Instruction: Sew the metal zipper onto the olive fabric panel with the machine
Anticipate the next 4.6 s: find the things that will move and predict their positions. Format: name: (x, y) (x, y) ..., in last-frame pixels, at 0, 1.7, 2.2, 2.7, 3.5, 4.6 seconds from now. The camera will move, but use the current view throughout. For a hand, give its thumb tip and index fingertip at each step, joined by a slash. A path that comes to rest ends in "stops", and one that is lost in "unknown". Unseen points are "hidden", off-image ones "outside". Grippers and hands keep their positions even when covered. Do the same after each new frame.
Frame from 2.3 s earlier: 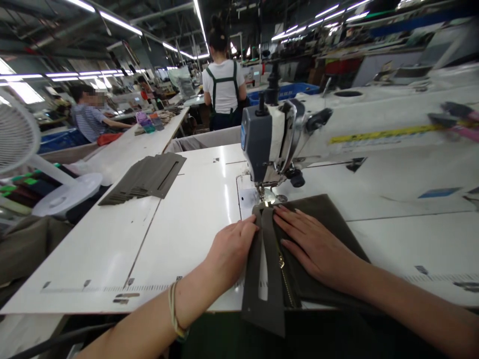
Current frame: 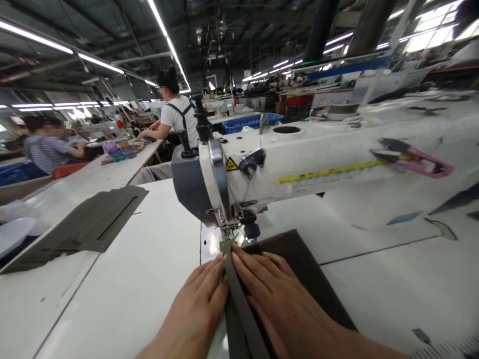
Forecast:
olive fabric panel with metal zipper: (292, 289) (295, 292) (296, 294) (292, 303) (297, 307) (282, 274)
slotted olive fabric strip: (239, 307) (223, 304) (228, 309) (241, 335) (229, 334) (240, 300)
right hand: (261, 300)/(230, 263) (255, 324)/(222, 276) (256, 316)/(227, 274) (249, 298)/(229, 265) (238, 303)/(223, 266) (259, 281)/(226, 256)

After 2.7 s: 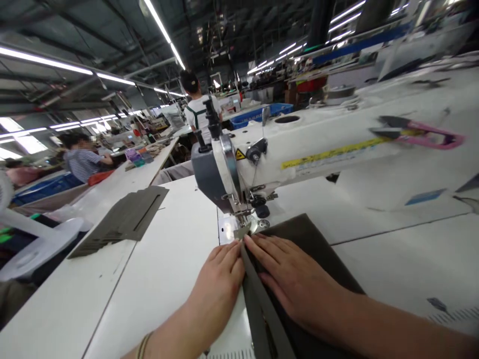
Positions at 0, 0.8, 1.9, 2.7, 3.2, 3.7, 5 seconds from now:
olive fabric panel with metal zipper: (303, 274) (308, 278) (293, 250) (294, 249) (298, 252) (302, 253) (296, 252)
slotted olive fabric strip: (258, 299) (248, 297) (256, 273) (256, 270) (252, 274) (248, 266) (258, 273)
left hand: (247, 270)/(252, 259) (241, 268)/(258, 249) (243, 252)/(249, 243) (244, 250)/(249, 240) (244, 248)/(251, 239) (247, 248)/(255, 237) (244, 248)/(250, 239)
right hand: (263, 272)/(244, 245) (254, 274)/(239, 245) (273, 258)/(241, 237) (272, 255)/(242, 232) (257, 245)/(241, 227) (253, 246)/(239, 222) (262, 253)/(245, 240)

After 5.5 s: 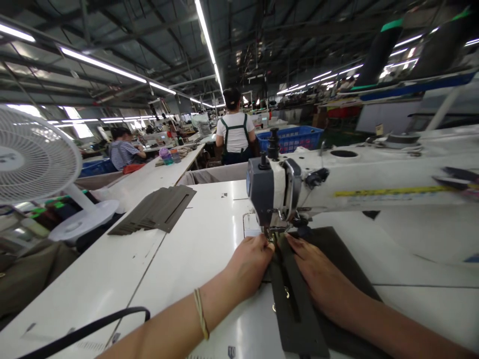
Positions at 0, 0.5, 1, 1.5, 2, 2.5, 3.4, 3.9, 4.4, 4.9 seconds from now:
olive fabric panel with metal zipper: (329, 279) (335, 298) (338, 294) (339, 284) (333, 273) (325, 253) (318, 243) (314, 244) stops
slotted olive fabric strip: (288, 284) (272, 258) (285, 279) (289, 283) (288, 271) (284, 254) stops
left hand: (269, 260)/(275, 254) (257, 265)/(272, 259) (276, 285)/(283, 276) (278, 289)/(283, 278) (280, 275)/(281, 272) (276, 260)/(278, 259) (264, 261)/(272, 257) (271, 260)/(277, 258) (274, 259)/(278, 258) (274, 259)/(282, 257)
right hand: (296, 267)/(278, 251) (282, 315)/(271, 294) (312, 335)/(289, 308) (324, 337)/(290, 287) (315, 317)/(286, 265) (305, 284)/(280, 247) (287, 248)/(277, 250) (289, 249)/(285, 251) (288, 245)/(288, 250) (289, 240)/(291, 244)

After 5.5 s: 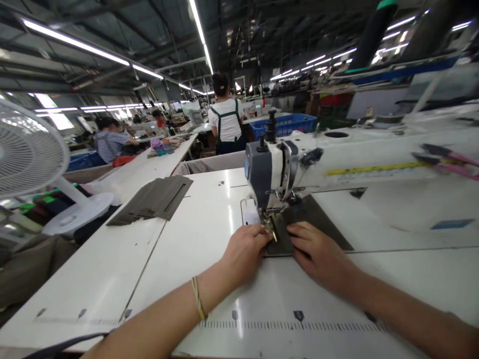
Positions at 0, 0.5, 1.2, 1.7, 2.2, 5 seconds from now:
olive fabric panel with metal zipper: (307, 221) (309, 218) (304, 209) (303, 207) (304, 208) (317, 256)
slotted olive fabric strip: (275, 227) (275, 225) (273, 219) (271, 219) (272, 221) (302, 223)
left hand: (266, 243)/(274, 239) (268, 241)/(274, 239) (267, 229)/(269, 230) (265, 227)/(269, 228) (264, 230)/(268, 228) (267, 234)/(269, 230)
right hand: (291, 238)/(283, 239) (294, 239)/(283, 240) (289, 224)/(281, 228) (286, 219)/(280, 223) (285, 217)/(280, 221) unknown

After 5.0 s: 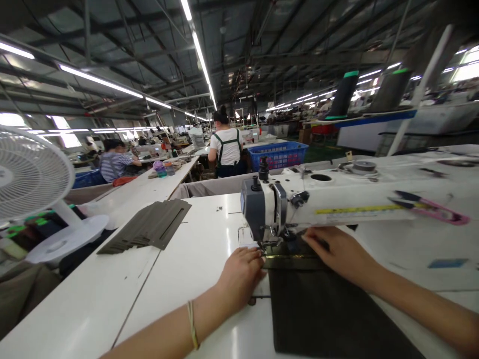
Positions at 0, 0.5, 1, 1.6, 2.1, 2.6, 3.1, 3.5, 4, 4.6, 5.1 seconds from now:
olive fabric panel with metal zipper: (318, 299) (318, 299) (321, 300) (320, 297) (318, 293) (317, 289) (315, 281) (312, 299) (319, 349) (322, 316) (326, 320)
slotted olive fabric strip: (301, 259) (303, 254) (303, 253) (307, 251) (305, 248) (304, 245) (303, 247) (296, 262) (299, 279) (291, 244) (283, 314)
left hand: (266, 270)/(268, 265) (263, 267)/(267, 266) (264, 265)/(266, 267) (266, 265)/(266, 268) (265, 261)/(265, 263) (263, 257)/(263, 263) (260, 258)/(261, 263) (263, 284)/(268, 284) (270, 290)/(279, 286) (276, 255)/(274, 259) (263, 306)/(271, 304)

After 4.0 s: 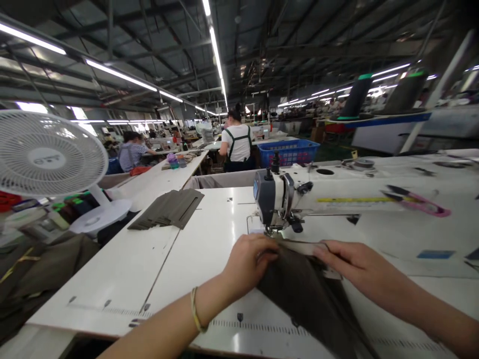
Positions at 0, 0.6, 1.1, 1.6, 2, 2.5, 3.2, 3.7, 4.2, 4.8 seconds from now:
olive fabric panel with metal zipper: (311, 294) (315, 275) (319, 285) (329, 287) (321, 282) (326, 283) (318, 273) (314, 261) (308, 249) (305, 248)
slotted olive fabric strip: (299, 248) (295, 223) (284, 280) (288, 278) (286, 279) (289, 280) (284, 277) (282, 265) (280, 254) (278, 250)
left hand: (275, 258)/(282, 255) (281, 233)/(279, 235) (268, 271)/(274, 271) (269, 256)/(269, 260) (269, 247)/(274, 246) (273, 250)/(278, 249) (272, 263)/(277, 260) (272, 252)/(277, 250) (268, 244)/(271, 245) (266, 247)/(272, 247)
right hand: (309, 248)/(321, 271) (248, 299)/(248, 287) (332, 254)/(318, 243) (314, 230)/(317, 235) (285, 251)/(275, 240) (286, 252)/(276, 241) (284, 265)/(277, 246) (282, 250)/(276, 236) (279, 238)/(273, 237) (282, 230)/(280, 235)

